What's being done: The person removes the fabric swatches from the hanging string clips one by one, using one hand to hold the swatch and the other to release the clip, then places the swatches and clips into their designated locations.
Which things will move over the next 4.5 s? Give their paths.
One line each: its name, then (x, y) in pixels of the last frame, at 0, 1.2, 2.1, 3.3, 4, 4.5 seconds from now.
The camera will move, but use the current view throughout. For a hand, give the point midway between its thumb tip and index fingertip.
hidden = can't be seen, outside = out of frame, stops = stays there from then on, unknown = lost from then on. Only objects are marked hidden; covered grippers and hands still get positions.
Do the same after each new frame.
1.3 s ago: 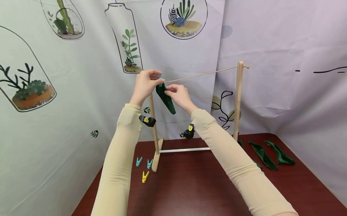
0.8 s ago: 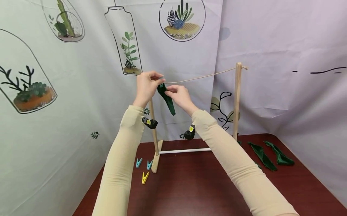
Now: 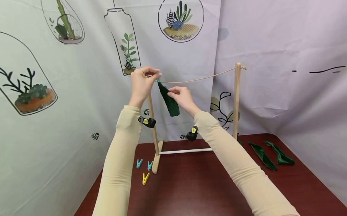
dark green fabric swatch: (170, 101) (188, 107) (219, 106) (275, 120) (290, 150) (296, 169)
light blue clothespin: (159, 78) (145, 82) (129, 102) (110, 132) (115, 155) (113, 166)
left hand: (158, 71) (145, 81) (128, 99) (108, 128) (111, 150) (110, 160)
right hand: (165, 91) (184, 98) (217, 96) (276, 112) (292, 141) (299, 157)

